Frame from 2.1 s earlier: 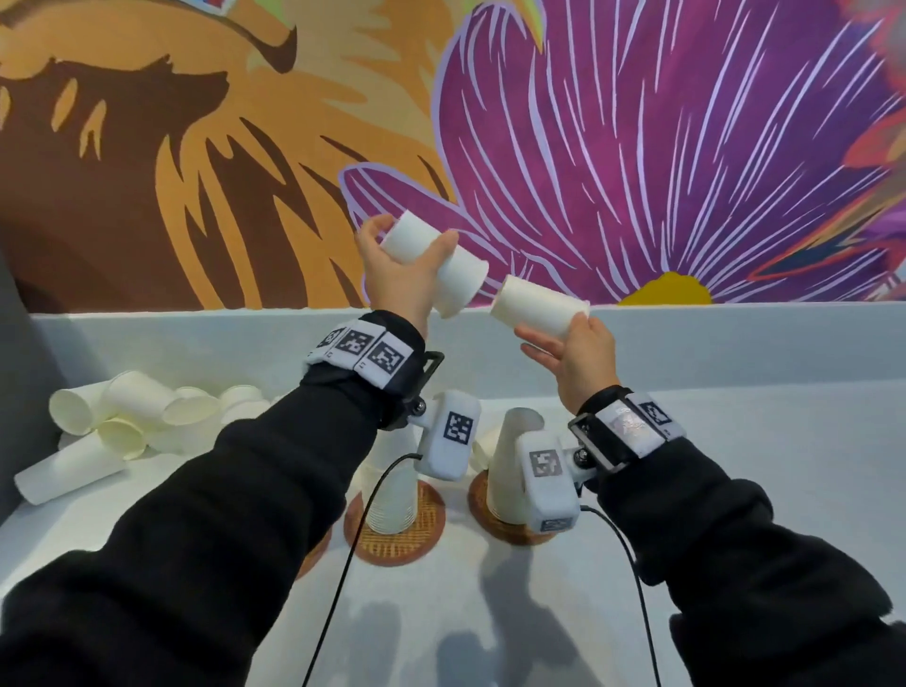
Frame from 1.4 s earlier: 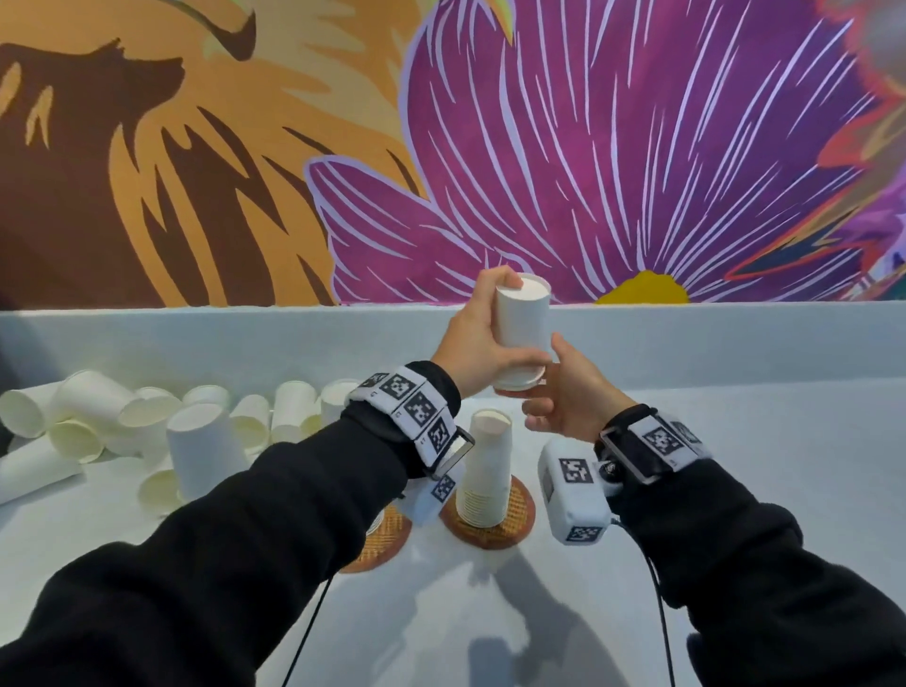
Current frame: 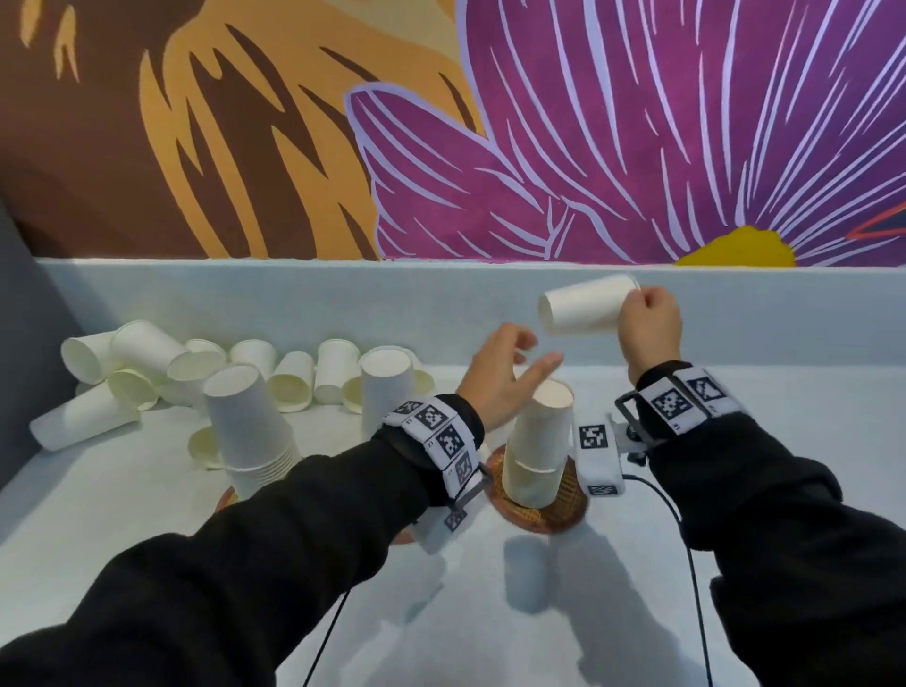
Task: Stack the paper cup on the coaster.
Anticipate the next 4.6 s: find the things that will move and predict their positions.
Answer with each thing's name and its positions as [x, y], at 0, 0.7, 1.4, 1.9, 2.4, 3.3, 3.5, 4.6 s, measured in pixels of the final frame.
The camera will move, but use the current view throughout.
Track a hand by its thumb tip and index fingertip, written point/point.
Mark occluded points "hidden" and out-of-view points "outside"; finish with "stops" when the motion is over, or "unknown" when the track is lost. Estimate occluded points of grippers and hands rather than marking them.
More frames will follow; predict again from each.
white paper cup: [587, 303] [282, 323] [242, 329] [201, 335] [247, 409] hidden hidden hidden
white paper cup: [207, 446] [209, 444] [211, 442] [160, 320] [177, 282] [243, 398] [244, 408] [244, 408]
white paper cup: hidden hidden hidden hidden hidden [207, 393] [213, 341] [205, 278]
left hand: [561, 351]/[536, 339] [281, 242]/[276, 291] [205, 423]/[233, 407] [133, 336]/[161, 296] [160, 301]/[172, 249] [200, 412]/[211, 396] [181, 309]/[199, 318] [145, 259]/[159, 266]
right hand: [639, 291]/[622, 295] [203, 349]/[269, 286] [187, 317]/[263, 290] [163, 364]/[222, 313] [195, 433]/[257, 392] [175, 410]/[244, 367] [186, 298]/[255, 277] [142, 277]/[222, 241]

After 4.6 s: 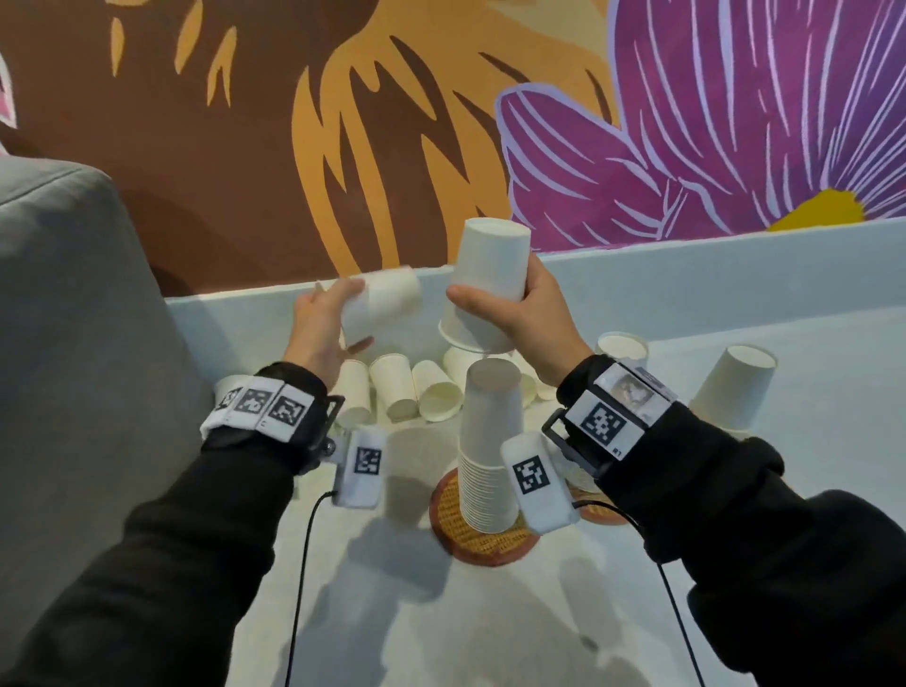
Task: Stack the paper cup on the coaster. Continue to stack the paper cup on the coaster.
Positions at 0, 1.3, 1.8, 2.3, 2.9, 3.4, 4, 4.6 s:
white paper cup: [486, 283] [687, 241] [605, 374] [616, 374] stops
white paper cup: [379, 300] [649, 295] hidden hidden hidden hidden hidden hidden
white paper cup: [248, 462] [248, 462] [248, 462] hidden hidden [380, 449] [360, 429] [532, 230]
white paper cup: hidden hidden hidden [323, 423] [323, 423] [326, 417] [325, 398] hidden
left hand: [363, 278]/[347, 286] [630, 224]/[642, 252] [593, 293]/[600, 296] [330, 396]/[333, 393] [281, 448]/[265, 441] [326, 438]/[332, 406] [299, 382]/[322, 374] [519, 171]/[510, 211]
right hand: [448, 288]/[478, 247] [654, 261]/[638, 243] [589, 409]/[593, 357] [495, 335]/[495, 293] [327, 479]/[328, 420] [349, 462]/[394, 413] [336, 467]/[361, 412] [530, 244]/[580, 218]

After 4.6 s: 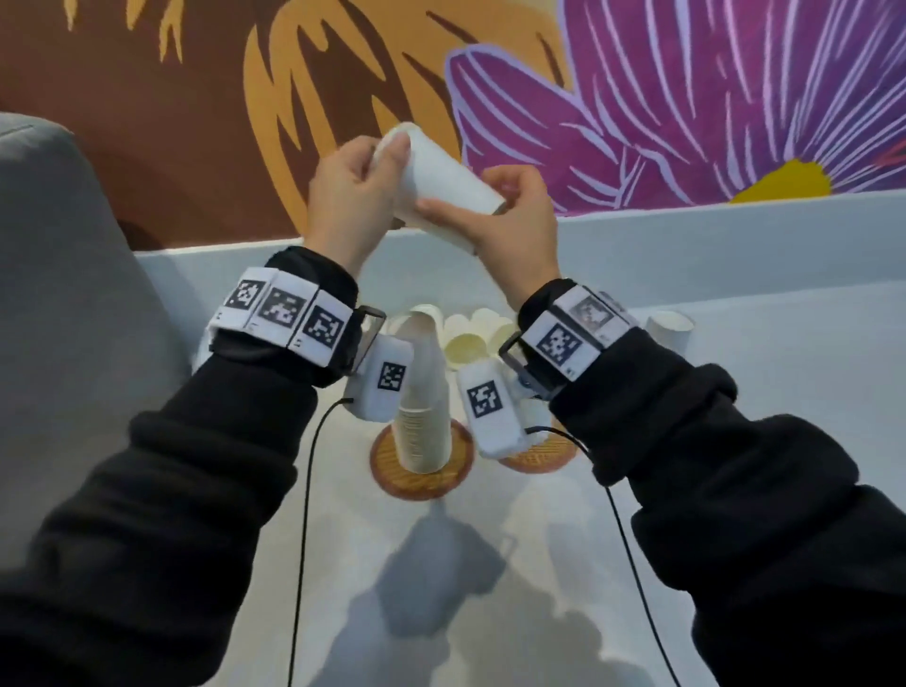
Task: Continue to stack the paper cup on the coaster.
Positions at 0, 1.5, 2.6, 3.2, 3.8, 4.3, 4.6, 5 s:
white paper cup: [259, 359] [259, 359] [259, 359] [276, 364] [311, 378] [315, 370] [320, 368] [323, 371]
white paper cup: [220, 354] [220, 354] [220, 354] [220, 354] [231, 346] [247, 341] [242, 338] [230, 325]
left hand: [405, 131]/[408, 170] [641, 252]/[649, 254] [264, 390]/[281, 368] [246, 356]/[261, 365] [248, 374]/[232, 336] [244, 365]/[223, 343] [250, 357]/[222, 331] [206, 309]/[198, 304]
right hand: [417, 200]/[478, 178] [625, 267]/[654, 227] [292, 389]/[281, 371] [284, 405]/[293, 348] [324, 398]/[328, 361] [322, 398]/[334, 358] [326, 393]/[344, 357] [333, 398]/[345, 360]

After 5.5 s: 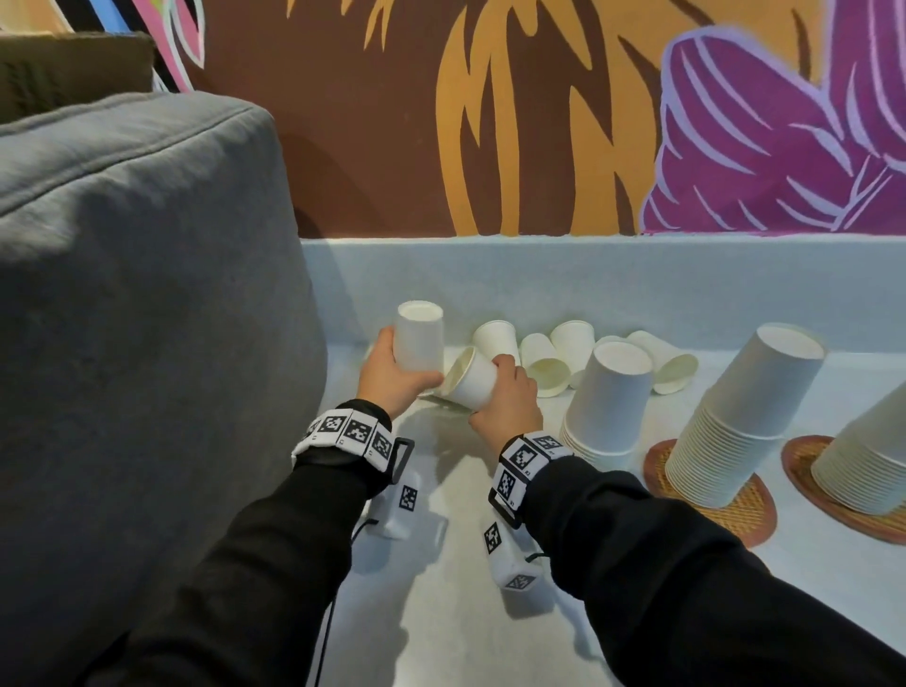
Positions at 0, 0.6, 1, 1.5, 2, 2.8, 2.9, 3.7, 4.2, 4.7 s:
white paper cup: [469, 378] [481, 379] [484, 386] [482, 303] outside outside outside stops
white paper cup: [419, 337] [466, 368] [470, 380] hidden hidden hidden hidden hidden hidden hidden
white paper cup: [495, 341] [495, 341] [495, 341] [495, 341] [495, 341] [495, 341] [495, 341] [495, 338] [495, 337] [504, 305]
left hand: [440, 376]/[410, 334] [410, 346]/[402, 336] [438, 386]/[423, 374] [476, 250]/[475, 278] [785, 191]/[789, 211] [896, 407]/[861, 410] [893, 379]/[861, 389] [519, 337]/[511, 326] [520, 385]/[518, 350] [509, 279]/[496, 273]
right hand: [479, 412]/[493, 365] [466, 412]/[501, 372] [489, 422]/[511, 376] [447, 336]/[492, 294] [890, 120]/outside [876, 395]/outside outside [593, 326]/[589, 320] [569, 348]/[568, 355] [624, 278]/[611, 269]

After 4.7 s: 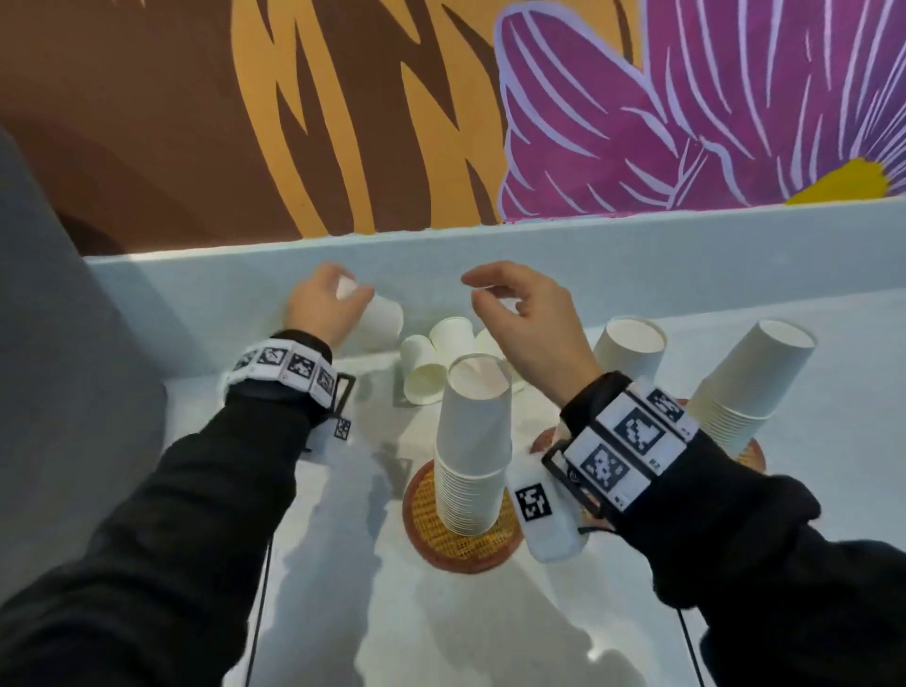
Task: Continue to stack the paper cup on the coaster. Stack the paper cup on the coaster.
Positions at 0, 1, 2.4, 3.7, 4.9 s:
white paper cup: [368, 314] [508, 255] [855, 244] [781, 351] [781, 351]
white paper cup: [420, 368] [404, 224] hidden hidden hidden
white paper cup: [453, 339] [453, 339] [453, 339] [453, 339] [547, 245]
left hand: [366, 287]/[353, 279] [380, 231]/[418, 189] [898, 300]/[836, 250] [506, 215]/[491, 229] [558, 215]/[558, 234]
right hand: [473, 288]/[461, 275] [477, 277]/[512, 249] [783, 314]/[812, 273] [606, 275]/[610, 261] [552, 271]/[575, 252]

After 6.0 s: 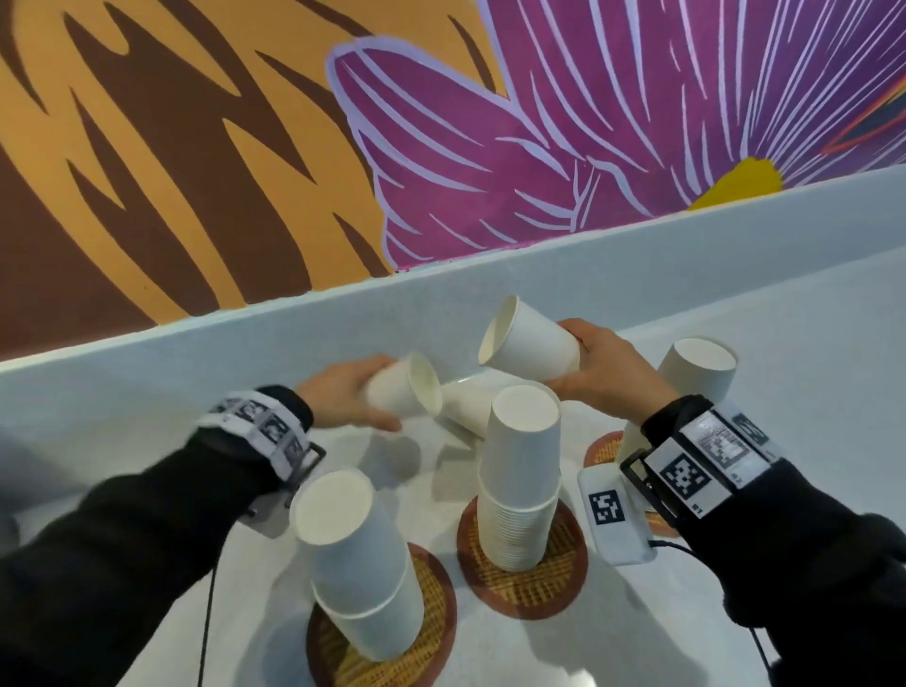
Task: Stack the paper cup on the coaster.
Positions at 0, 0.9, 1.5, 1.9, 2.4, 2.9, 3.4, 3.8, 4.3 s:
white paper cup: [528, 341] [747, 320] [824, 293] [703, 379] stops
white paper cup: [403, 387] [843, 170] hidden hidden hidden hidden hidden hidden hidden
white paper cup: [470, 405] [470, 405] [470, 405] [470, 405] [470, 405] [470, 405] [493, 370] [537, 282] [565, 342]
left hand: [403, 427]/[409, 373] [852, 157]/[718, 161] [690, 325]/[695, 357] [661, 223]/[637, 256] [308, 274]/[302, 293] [420, 412]/[433, 381] [440, 412]/[446, 369] [443, 268]/[430, 225] [598, 293]/[539, 241]
right hand: [534, 389]/[540, 335] [732, 395]/[731, 319] [778, 269]/[794, 194] [653, 372]/[667, 302] [549, 380]/[539, 367] [512, 405]/[498, 384] [509, 391]/[504, 365] [586, 283]/[561, 250] [592, 347]/[546, 310]

